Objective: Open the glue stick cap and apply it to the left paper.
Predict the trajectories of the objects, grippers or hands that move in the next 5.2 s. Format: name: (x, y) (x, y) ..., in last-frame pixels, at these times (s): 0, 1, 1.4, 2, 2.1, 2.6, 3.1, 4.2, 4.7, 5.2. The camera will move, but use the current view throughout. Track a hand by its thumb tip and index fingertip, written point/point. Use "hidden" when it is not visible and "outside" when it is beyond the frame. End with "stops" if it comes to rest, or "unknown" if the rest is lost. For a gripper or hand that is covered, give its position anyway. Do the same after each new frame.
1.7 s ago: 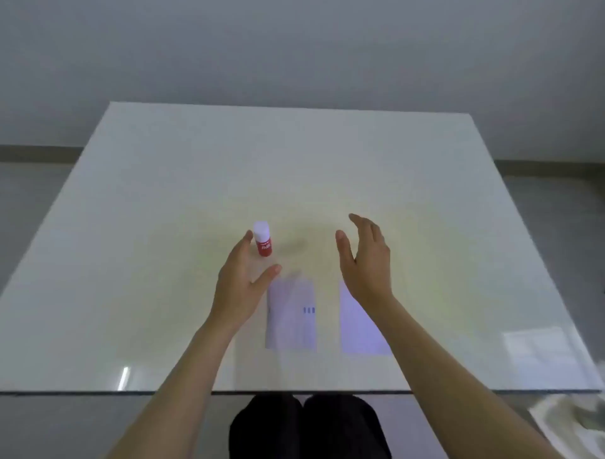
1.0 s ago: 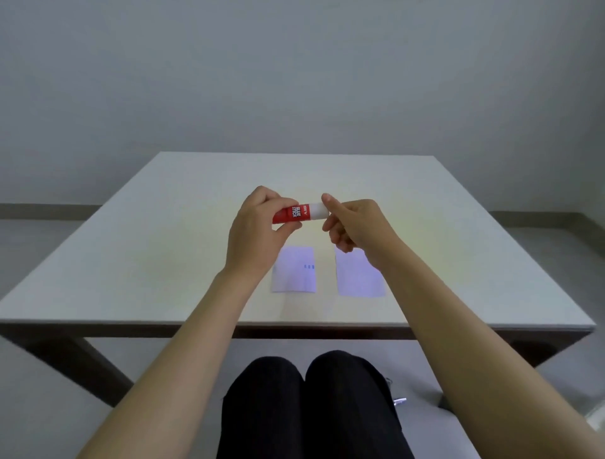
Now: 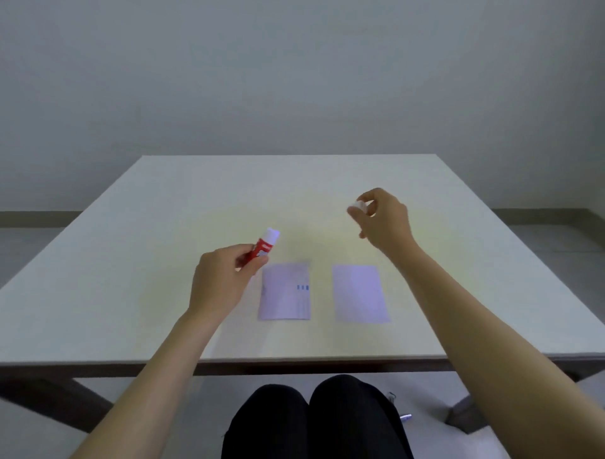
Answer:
red glue stick: (262, 248) (295, 231) (309, 231) (325, 231) (321, 228) (318, 237) (334, 241) (303, 266) (314, 270) (312, 278)
white glue stick cap: (358, 207) (378, 229) stops
left hand: (263, 255)/(263, 261) (301, 225)/(300, 221) (318, 222)/(317, 222) (327, 225)/(328, 217) (326, 223)/(327, 215) (322, 231)/(322, 225) (337, 252)/(337, 230) (277, 309)/(276, 258) stops
right hand: (353, 207)/(358, 202) (325, 233)/(310, 252) (332, 234)/(318, 253) (362, 216)/(335, 257) (348, 226)/(332, 235) (350, 233)/(334, 255) (344, 239)/(337, 243) (295, 267)/(290, 264) (305, 271)/(302, 268) (305, 279)/(302, 277)

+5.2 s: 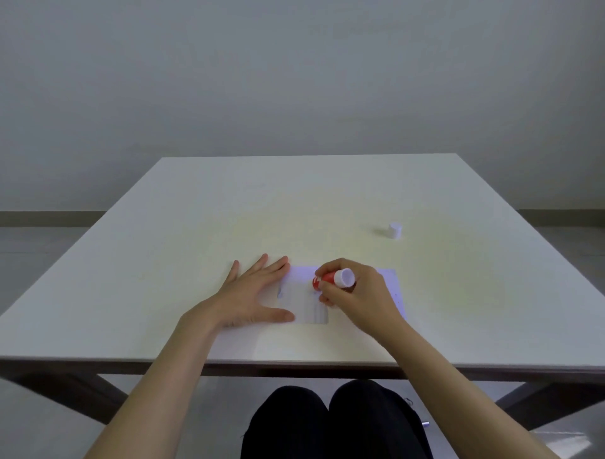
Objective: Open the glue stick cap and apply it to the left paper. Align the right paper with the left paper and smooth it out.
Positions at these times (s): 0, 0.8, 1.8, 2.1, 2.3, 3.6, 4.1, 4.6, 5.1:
red glue stick: (329, 281) (329, 266) (336, 299) (353, 270) (338, 257) (256, 232) stops
paper slip with printed text: (302, 295) (302, 295) (302, 295) (302, 295) (302, 295) (297, 290) (291, 312) (349, 245) (371, 275)
left hand: (294, 314)/(289, 260) (294, 314)/(289, 258) (295, 315)/(289, 259) (292, 310)/(285, 254) (310, 276)/(300, 230) (258, 229)/(253, 235) (264, 236)/(236, 226) (302, 270)/(314, 284) (347, 283)/(337, 273)
right hand: (322, 282)/(318, 279) (323, 268)/(319, 267) (330, 305)/(326, 303) (351, 268)/(350, 256) (346, 253)/(337, 254) (276, 336)/(300, 328) (309, 377)/(300, 377) (378, 276)/(380, 275) (401, 289)/(400, 299)

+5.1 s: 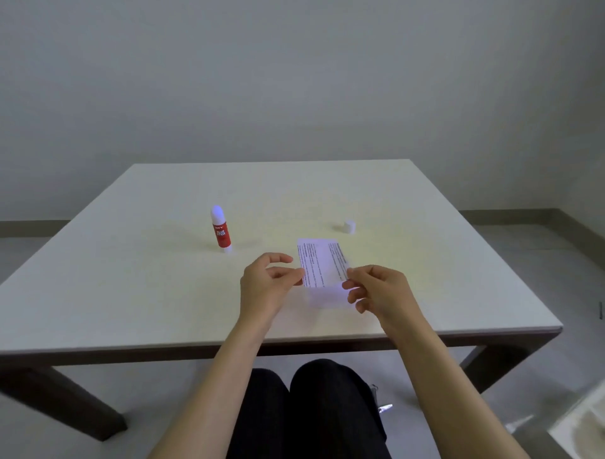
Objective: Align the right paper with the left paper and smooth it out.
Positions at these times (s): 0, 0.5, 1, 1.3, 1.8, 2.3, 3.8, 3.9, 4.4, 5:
paper slip with printed text: (323, 263) (329, 272) (330, 275) (330, 277) (331, 283) (315, 281) (294, 281) stops
left hand: (302, 270)/(294, 262) (310, 286)/(297, 273) (311, 289)/(299, 276) (310, 290)/(302, 277) (312, 293)/(303, 269) (299, 292)/(301, 262) (286, 300)/(280, 252) (286, 300)/(280, 252) (284, 299)/(285, 262) (284, 301)/(285, 262)
right hand: (348, 273)/(347, 281) (351, 293)/(357, 300) (355, 299)/(360, 304) (357, 300)/(360, 306) (353, 301)/(358, 291) (335, 296)/(328, 277) (273, 312)/(282, 276) (278, 291)/(289, 262) (290, 290)/(304, 259) (302, 296)/(315, 264)

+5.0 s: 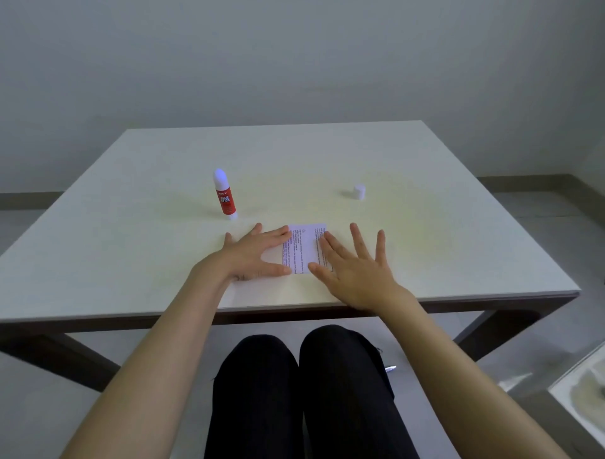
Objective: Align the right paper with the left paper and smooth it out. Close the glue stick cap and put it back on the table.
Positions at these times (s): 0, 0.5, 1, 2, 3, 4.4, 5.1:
red glue stick: (225, 197) (225, 197) (225, 197) (228, 196) (286, 191) (258, 194) (274, 206)
white glue stick cap: (359, 192) (359, 192) (359, 192) (359, 192) (359, 192) hidden (312, 178)
left hand: (291, 267)/(292, 229) (293, 267)/(292, 229) (293, 268)/(291, 228) (230, 193)/(231, 204) (285, 177)/(282, 172) (267, 197)/(260, 179) (284, 210)/(280, 194)
right hand: (311, 262)/(323, 229) (287, 274)/(298, 235) (278, 283)/(287, 239) (307, 250)/(316, 224) (289, 219)/(314, 208) (331, 187)/(340, 166) (310, 175)/(307, 168)

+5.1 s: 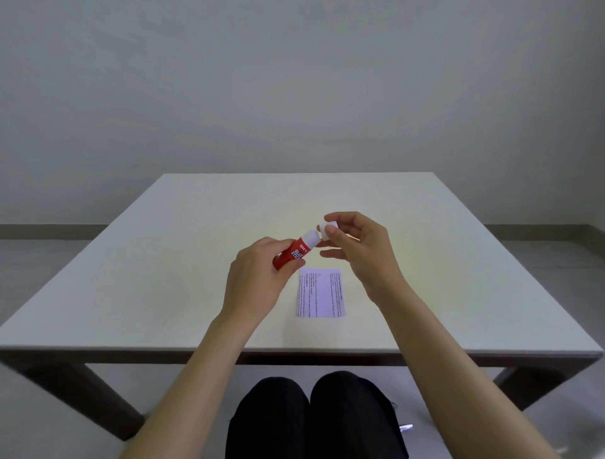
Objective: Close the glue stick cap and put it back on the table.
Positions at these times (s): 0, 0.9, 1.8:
red glue stick: (293, 253) (290, 267) (259, 243)
white glue stick cap: (329, 229) (313, 256) (253, 226)
left hand: (302, 257)/(299, 242) (297, 271)/(297, 262) (262, 243)/(262, 241)
right hand: (327, 227)/(325, 220) (309, 258)/(307, 240) (359, 280)/(361, 268)

